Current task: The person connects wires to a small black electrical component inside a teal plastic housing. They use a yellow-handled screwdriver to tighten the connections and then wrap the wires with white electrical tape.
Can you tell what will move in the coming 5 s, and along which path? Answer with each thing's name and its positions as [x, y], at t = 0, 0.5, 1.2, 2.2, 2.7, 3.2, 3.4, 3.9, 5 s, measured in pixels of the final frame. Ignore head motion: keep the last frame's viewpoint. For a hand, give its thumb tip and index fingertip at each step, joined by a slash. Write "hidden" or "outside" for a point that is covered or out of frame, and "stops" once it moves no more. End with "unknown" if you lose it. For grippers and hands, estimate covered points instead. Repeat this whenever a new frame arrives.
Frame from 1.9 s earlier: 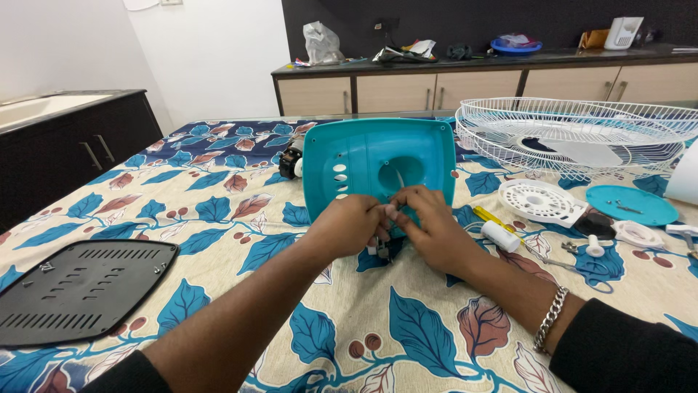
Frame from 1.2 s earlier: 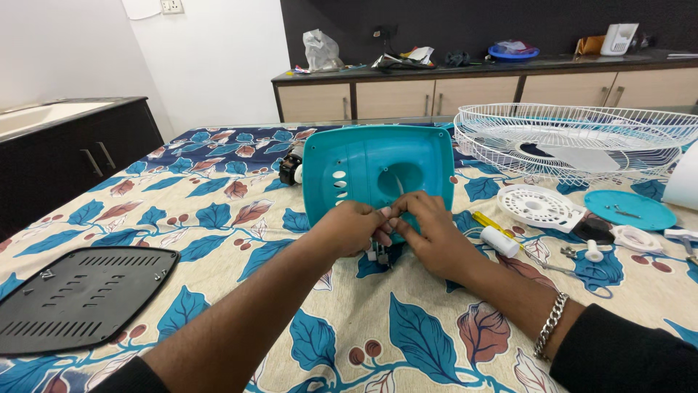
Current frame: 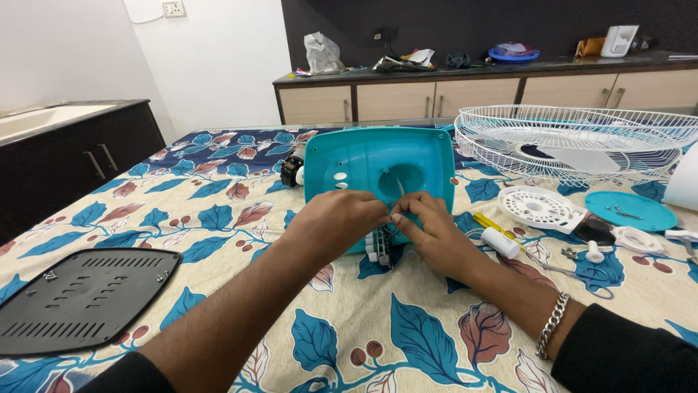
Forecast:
black switch block with white buttons: [380, 246] [379, 243] [374, 232] [372, 208] [374, 203] [377, 208] stops
left hand: [373, 223]/[380, 218] [398, 264]/[365, 226] [373, 243]/[360, 222] [385, 213]/[365, 185] [383, 209]/[364, 182] [387, 216]/[371, 192] [387, 217]/[369, 194] [388, 219]/[370, 198] [391, 225]/[374, 200]
right hand: [396, 220]/[394, 216] [396, 217]/[395, 214] [397, 215]/[395, 209] [401, 211]/[397, 205] [401, 209]/[404, 197] [401, 212]/[415, 198] [401, 213]/[414, 197] [399, 215]/[411, 207] [398, 215]/[410, 209]

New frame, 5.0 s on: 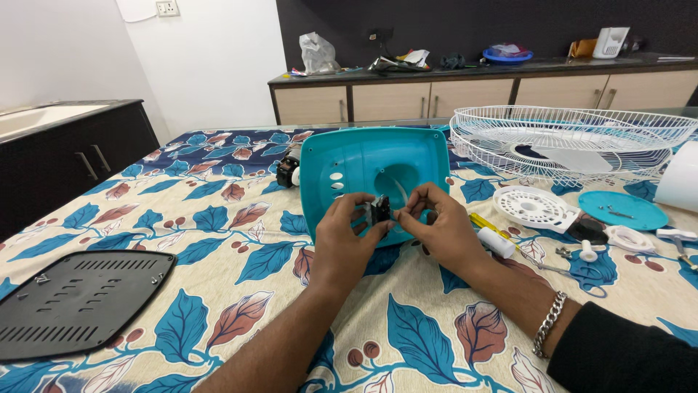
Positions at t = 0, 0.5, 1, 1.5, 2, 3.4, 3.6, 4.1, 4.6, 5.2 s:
left hand: [389, 226]/[372, 200] [389, 226]/[373, 201] [382, 228]/[367, 211] [385, 229]/[365, 211] [384, 228]/[366, 210] [378, 233]/[369, 205] [381, 233]/[370, 207] [386, 233]/[366, 205] [389, 230]/[361, 206] [388, 221]/[351, 196]
right hand: [397, 215]/[408, 209] [395, 217]/[407, 211] [394, 224]/[391, 208] [392, 227]/[384, 208] [392, 227]/[379, 206] [393, 233]/[392, 224] [399, 235]/[398, 228] [395, 229]/[390, 212] [399, 223]/[394, 213] [402, 217]/[397, 210]

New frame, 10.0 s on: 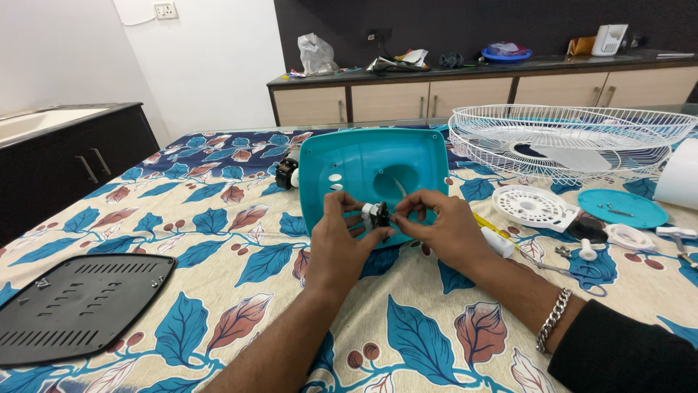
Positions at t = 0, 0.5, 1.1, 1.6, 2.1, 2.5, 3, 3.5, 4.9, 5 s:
left hand: [391, 230]/[353, 205] [391, 230]/[354, 204] [391, 232]/[357, 206] [388, 234]/[359, 208] [385, 233]/[362, 207] [381, 233]/[364, 205] [385, 232]/[362, 203] [387, 227]/[351, 200] [382, 219]/[351, 197] [382, 219]/[353, 197]
right hand: [397, 222]/[399, 215] [397, 223]/[395, 215] [397, 222]/[411, 213] [397, 223]/[419, 218] [399, 226]/[392, 213] [396, 233]/[391, 223] [398, 230]/[396, 221] stops

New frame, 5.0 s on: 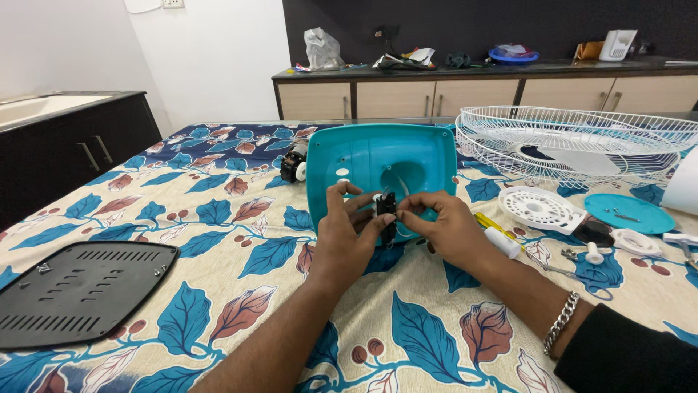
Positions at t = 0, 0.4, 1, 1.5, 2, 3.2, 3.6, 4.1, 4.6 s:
teal plastic fan base housing: [382, 182] [382, 182] [368, 183] [393, 183] [397, 185] [389, 188] [386, 190] stops
black switch block with white buttons: [386, 216] [385, 211] [396, 185] [377, 186] [370, 189] [358, 194] [353, 194] [347, 193] [347, 192]
grey cable with thin wires: [406, 190] [403, 187] [403, 205] [397, 202] [393, 203] [393, 194] [391, 193] [391, 193] hidden
left hand: [386, 215]/[357, 192] [381, 211]/[359, 190] [318, 181]/[286, 162] [340, 181]/[345, 176] [356, 193]/[357, 182] [356, 198]/[339, 179] [351, 199]/[332, 177] [345, 195]/[328, 175] [343, 194]/[328, 175]
right hand: [401, 215]/[401, 213] [399, 212]/[396, 200] [408, 191]/[406, 189] [391, 185]/[389, 183] [381, 187]/[378, 182] [403, 161]/[403, 166] [442, 184]/[456, 164] [380, 217]/[390, 159] [355, 227]/[352, 183]

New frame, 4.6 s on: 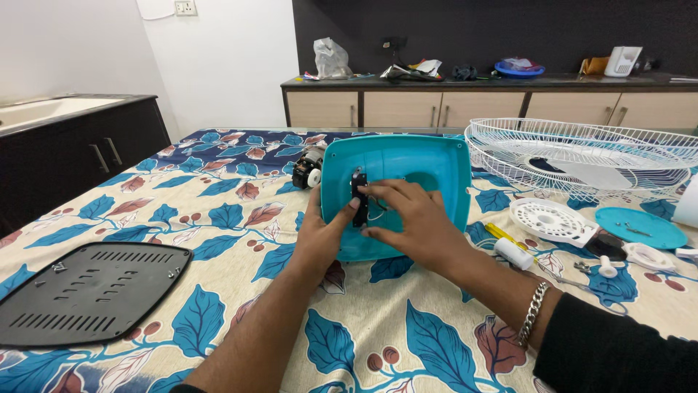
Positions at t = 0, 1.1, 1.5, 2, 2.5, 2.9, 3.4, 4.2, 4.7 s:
small metal screw: [173, 273] [173, 273] [173, 273] [173, 273] [173, 273] [168, 275] [199, 225] [353, 171] [362, 174]
left hand: [355, 201]/[339, 182] [359, 205]/[347, 183] [361, 206]/[347, 187] [327, 187]/[350, 192] [172, 254]/[165, 241] [167, 278]/[165, 267] [196, 222]/[201, 219] [348, 170]/[352, 161] [359, 177]/[356, 157]
right hand: [367, 234]/[364, 191] [371, 235]/[366, 199] [373, 236]/[370, 200] [371, 241]/[368, 199] [372, 245]/[368, 203] [372, 243]/[369, 202] [371, 244]/[366, 203] stops

